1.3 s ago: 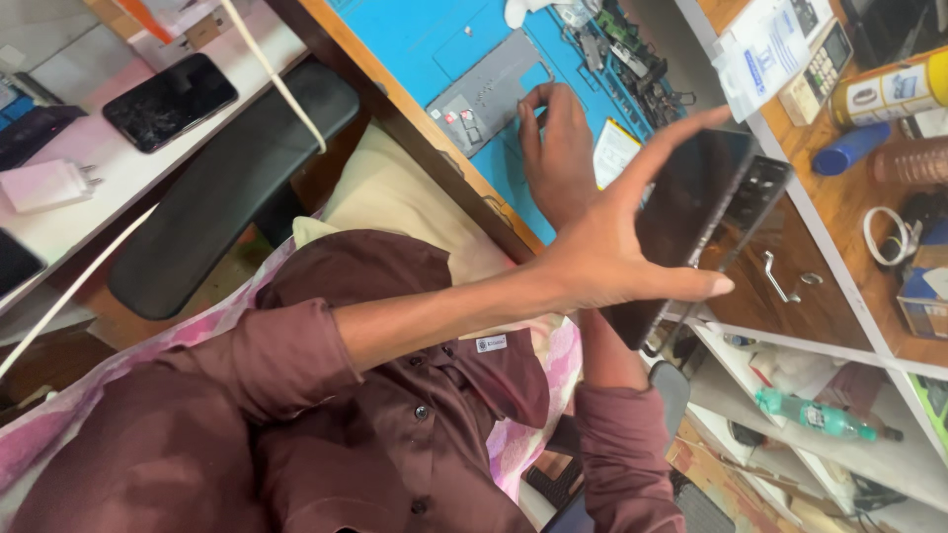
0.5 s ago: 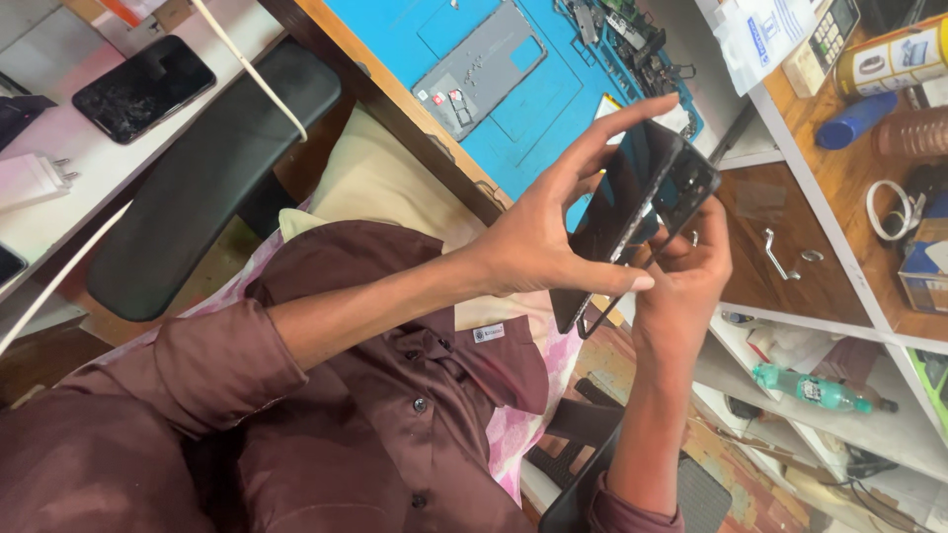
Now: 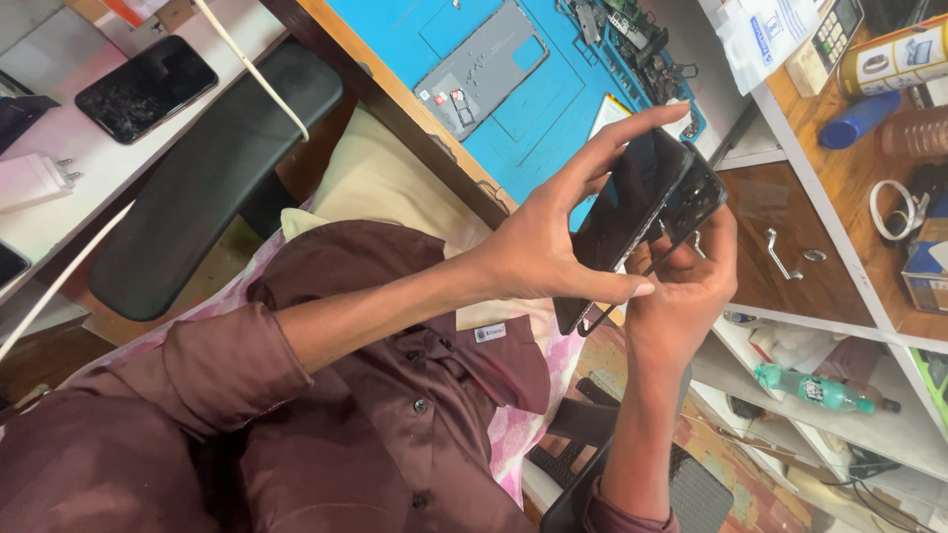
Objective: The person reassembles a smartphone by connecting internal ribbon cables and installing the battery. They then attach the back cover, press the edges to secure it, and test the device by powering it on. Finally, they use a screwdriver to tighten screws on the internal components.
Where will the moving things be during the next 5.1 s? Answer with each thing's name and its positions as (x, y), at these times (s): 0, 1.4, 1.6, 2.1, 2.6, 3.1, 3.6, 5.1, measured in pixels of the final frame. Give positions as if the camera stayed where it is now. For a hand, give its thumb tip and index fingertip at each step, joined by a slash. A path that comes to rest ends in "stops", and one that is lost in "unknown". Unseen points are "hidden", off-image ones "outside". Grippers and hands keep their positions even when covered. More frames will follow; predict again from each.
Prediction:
black smartphone with open back: (631, 230) (613, 227) (611, 228) (608, 227) (611, 228) (603, 218) (593, 203) (571, 231)
left hand: (639, 289)/(657, 123) (609, 287)/(643, 135) (603, 288)/(647, 139) (612, 286)/(637, 131) (619, 282)/(639, 129) (619, 272)/(629, 114) (620, 246)/(609, 87) (609, 263)/(590, 127)
right hand: (631, 233)/(696, 188) (616, 235)/(687, 152) (608, 227)/(686, 150) (616, 234)/(631, 202) (622, 237)/(624, 209) (662, 241)/(664, 194) (589, 285)/(609, 222) (564, 275)/(575, 273)

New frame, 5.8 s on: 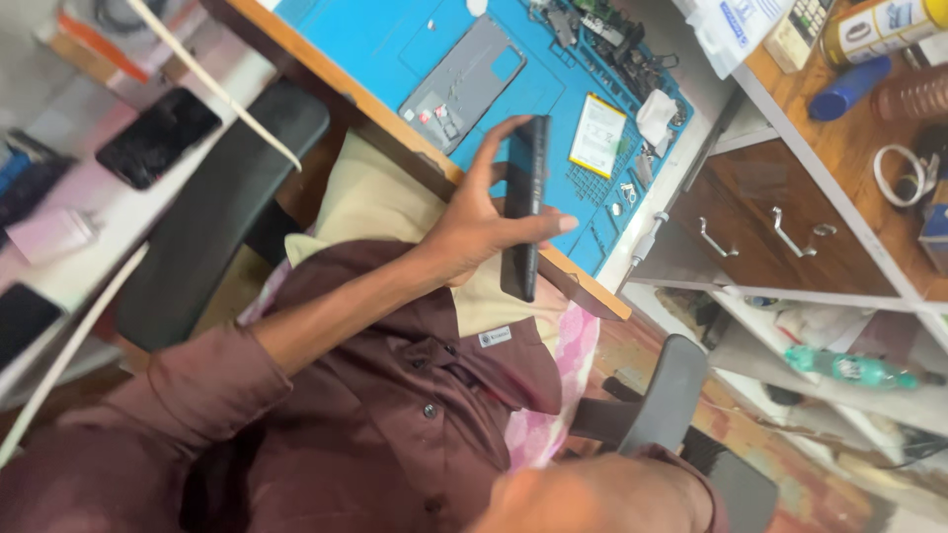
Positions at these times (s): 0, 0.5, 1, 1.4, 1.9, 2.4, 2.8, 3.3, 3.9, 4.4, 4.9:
black smartphone with open back: (527, 207) (507, 182) (508, 190) (506, 190) (525, 197) (558, 232) (547, 232) (554, 224) (573, 200) (630, 177) (638, 190)
dark purple smartphone: hidden (755, 229) (859, 178) (850, 166) (897, 188) stops
left hand: (564, 227)/(528, 116) (545, 200)/(489, 88) (547, 212)/(496, 94) (540, 204)/(488, 96) (563, 224)/(525, 89) (599, 283)/(576, 123) (587, 291)/(564, 132) (596, 262)/(553, 102) (581, 175)/(548, 89) (605, 105)/(621, 103) (608, 121)/(618, 115)
right hand: (507, 446)/(527, 311) (708, 287)/(761, 230) (819, 181)/(872, 198) (873, 165)/(866, 180) (811, 180)/(831, 170) (599, 233)/(574, 225) (572, 244)/(558, 231) (573, 241)/(567, 219) (595, 232)/(616, 204) (647, 211)/(671, 192) (686, 171)/(706, 143)

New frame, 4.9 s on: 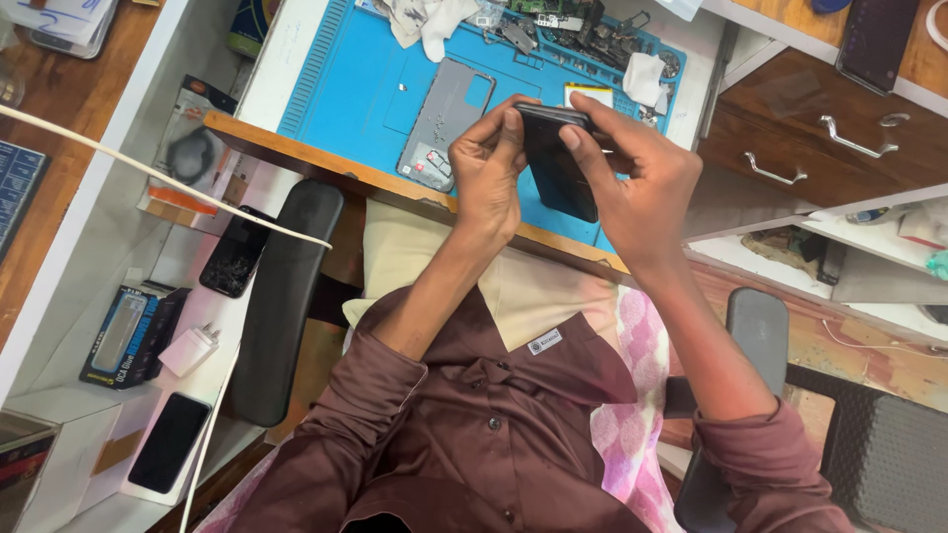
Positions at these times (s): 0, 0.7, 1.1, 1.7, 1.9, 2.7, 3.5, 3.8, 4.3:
black smartphone with open back: (560, 160) (562, 163) (563, 161) (620, 142) (623, 142) (608, 140) (542, 121) (533, 136) (549, 137)
left hand: (515, 112)/(530, 101) (537, 124)/(547, 108) (546, 151)/(550, 120) (595, 177)/(586, 139) (601, 181)/(589, 151) (582, 162)/(571, 171) (542, 151)/(532, 150) (542, 151)/(535, 137) (543, 148)/(533, 142)
right hand: (569, 131)/(581, 98) (578, 132)/(586, 105) (576, 135)/(586, 106) (647, 120)/(635, 105) (656, 118)/(637, 105) (635, 118)/(622, 98) (586, 143)/(599, 112) (590, 158)/(590, 129) (613, 149)/(614, 136)

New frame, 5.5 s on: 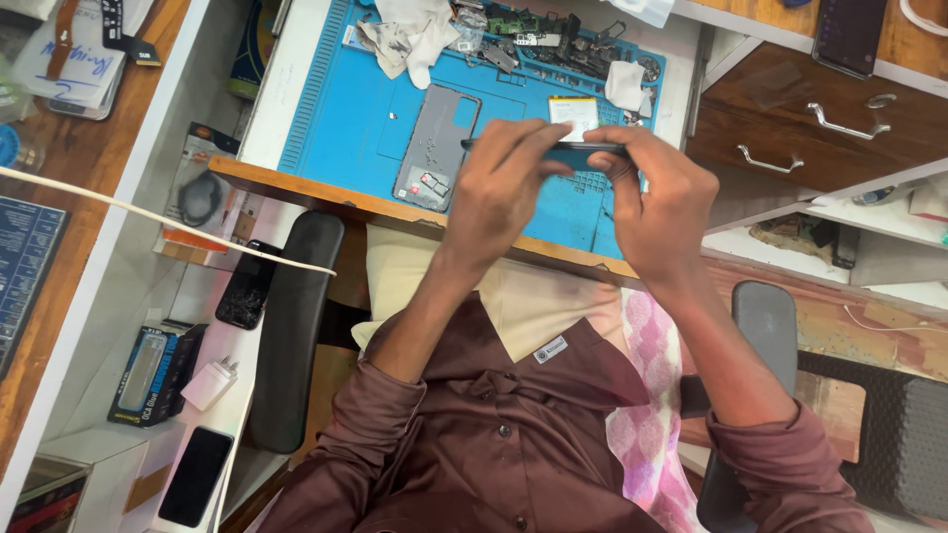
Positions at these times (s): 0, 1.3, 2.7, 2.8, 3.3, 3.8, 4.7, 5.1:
black smartphone with open back: (551, 147) (567, 155) (535, 160) (528, 158) (527, 160) (524, 143) (523, 151) (532, 146)
left hand: (555, 166)/(561, 128) (547, 146)/(544, 123) (494, 159)/(457, 126) (480, 148)/(456, 126) (486, 168)/(470, 141) (452, 147)/(430, 112) (473, 152)/(459, 119) (511, 140)/(515, 114)
right hand: (602, 149)/(598, 135) (584, 145)/(589, 120) (553, 173)/(568, 135) (556, 175)/(572, 138) (547, 181)/(561, 142) (578, 169)/(600, 126) (571, 175)/(585, 142) (578, 174)/(592, 147)

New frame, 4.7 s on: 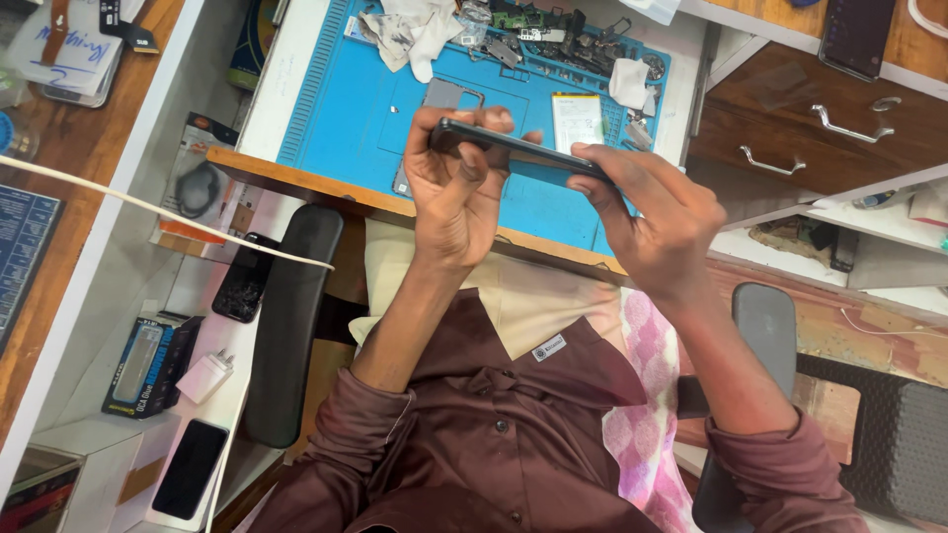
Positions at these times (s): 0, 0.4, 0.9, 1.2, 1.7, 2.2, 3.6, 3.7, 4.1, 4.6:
black smartphone with open back: (524, 152) (534, 148) (546, 171) (559, 180) (572, 180) (561, 167) (555, 149) (552, 150) (554, 156) (537, 143)
left hand: (475, 153)/(461, 119) (513, 141)/(517, 115) (501, 160)/(527, 137) (532, 180)/(547, 145) (525, 176)/(538, 153) (522, 176)/(512, 153) (557, 180)/(543, 132) (558, 182)/(540, 129) (570, 189)/(542, 118) (556, 178)/(530, 114)
right hand: (572, 177)/(587, 144) (579, 176)/(594, 150) (578, 183)/(593, 163) (574, 187)/(591, 165) (575, 192)/(604, 150) (600, 193)/(627, 150) (555, 208)/(579, 116) (557, 202)/(577, 121) (575, 175)/(589, 135) (570, 176)/(587, 133)

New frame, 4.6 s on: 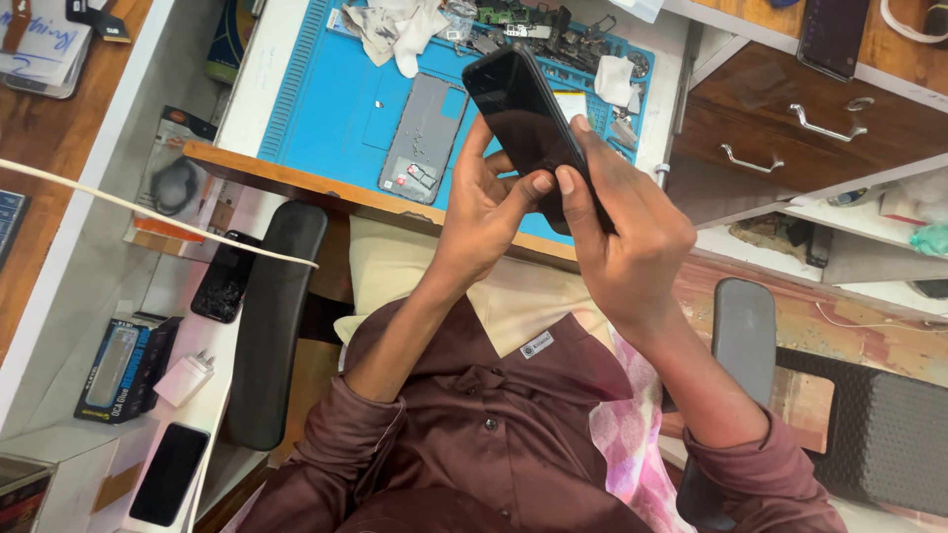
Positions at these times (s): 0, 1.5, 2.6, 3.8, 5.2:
black smartphone with open back: (533, 138) (568, 169) (532, 209) (504, 213) (497, 135)
left hand: (552, 174)/(526, 108) (561, 207)/(533, 134) (509, 119)/(536, 111) (484, 111)/(509, 113) (332, 73)/(349, 77)
right hand: (567, 172)/(585, 129) (620, 177)/(540, 166) (581, 198)/(502, 193) (558, 208)/(513, 218) (470, 159)/(522, 76)

